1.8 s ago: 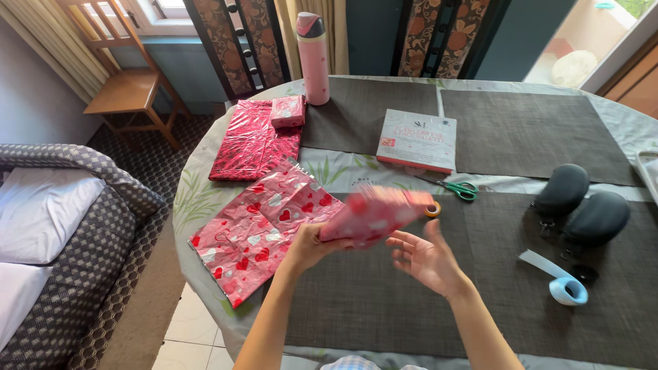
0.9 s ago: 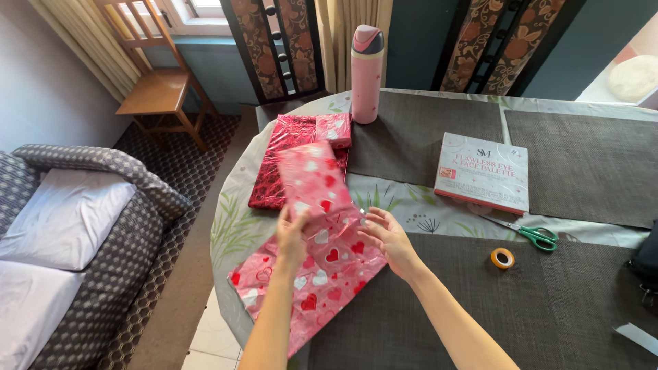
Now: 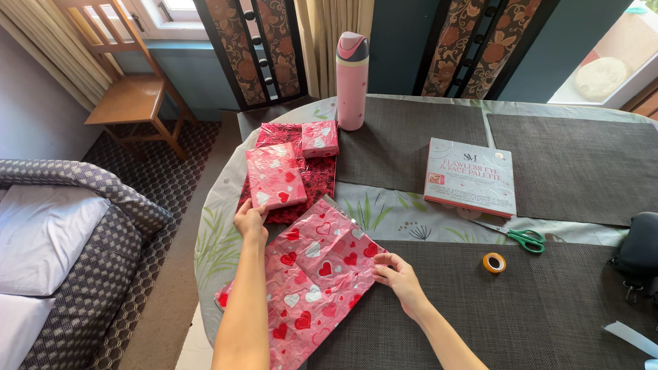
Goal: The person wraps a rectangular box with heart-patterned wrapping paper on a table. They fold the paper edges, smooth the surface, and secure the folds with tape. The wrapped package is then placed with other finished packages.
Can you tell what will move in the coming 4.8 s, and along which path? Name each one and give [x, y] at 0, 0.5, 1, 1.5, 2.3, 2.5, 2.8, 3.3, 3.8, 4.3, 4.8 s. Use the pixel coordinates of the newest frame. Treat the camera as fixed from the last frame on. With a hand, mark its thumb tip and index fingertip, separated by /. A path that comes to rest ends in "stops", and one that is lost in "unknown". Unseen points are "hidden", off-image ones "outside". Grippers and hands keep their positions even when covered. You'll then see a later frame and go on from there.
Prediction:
heart-patterned foil wrapping sheet: [308, 272] [319, 279] [363, 276] [428, 303] [405, 290] [382, 284] [376, 284] [367, 281] [370, 282] [371, 279] [370, 276]
left hand: [262, 208]/[253, 197] [312, 234]/[290, 229] [334, 238]/[328, 243] [429, 266]/[440, 266] [322, 256]/[314, 252] [286, 256]/[277, 245] [439, 307]/[422, 255] [445, 316]/[432, 254] [450, 285]/[435, 242] stops
right hand: [378, 266]/[374, 261] [380, 275]/[390, 248] [427, 255]/[441, 241] [418, 287]/[422, 252] [490, 286]/[483, 283] [485, 288]/[481, 285] [485, 291]/[474, 275] [513, 235]/[518, 227] [500, 216]/[523, 224] [474, 208]/[518, 211] [481, 197]/[482, 199]

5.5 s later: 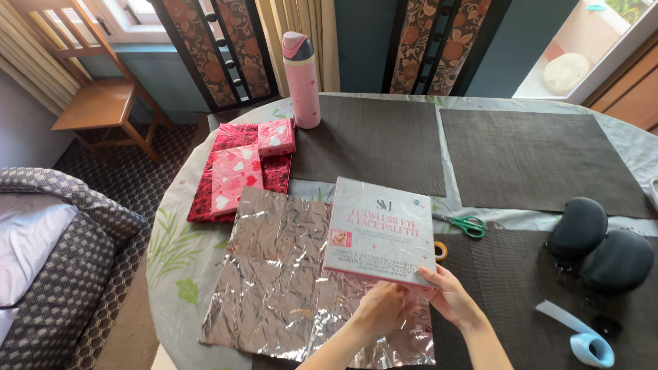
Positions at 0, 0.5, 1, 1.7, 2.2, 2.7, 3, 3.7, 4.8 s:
heart-patterned foil wrapping sheet: [317, 275] [317, 301] [329, 306] [333, 298] [329, 302] [331, 303] [329, 306] [361, 297] [369, 300]
grey makeup palette box: [379, 232] [370, 293] [382, 306] [376, 297] [374, 305] [369, 322] [366, 338] [399, 340] [420, 339]
left hand: [415, 305]/[409, 288] outside [311, 301]/[295, 288] [253, 302]/[231, 303] [238, 298]/[230, 288] [238, 300]/[233, 292] [241, 292]/[238, 286] [394, 344]/[392, 331] [342, 260]/[328, 248]
right hand: [424, 266]/[410, 261] [417, 310]/[405, 300] [419, 317]/[432, 308] [418, 295]/[429, 303] [416, 308]/[424, 289] [398, 328]/[427, 293] [401, 342]/[424, 294] [413, 323]/[426, 300] [426, 310]/[437, 301]

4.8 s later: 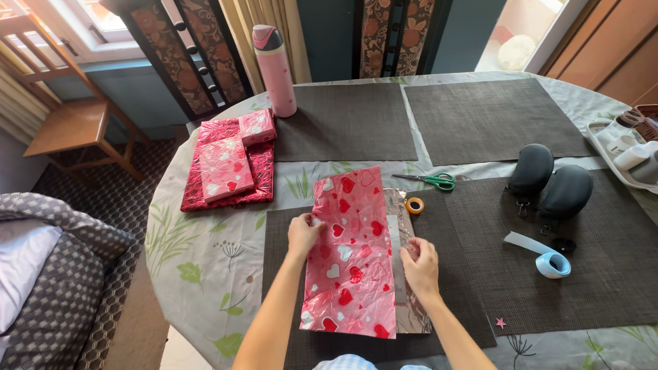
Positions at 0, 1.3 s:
left hand: [324, 223]/[310, 215] [326, 241]/[313, 235]
right hand: [402, 250]/[411, 242] [391, 243]/[388, 248]

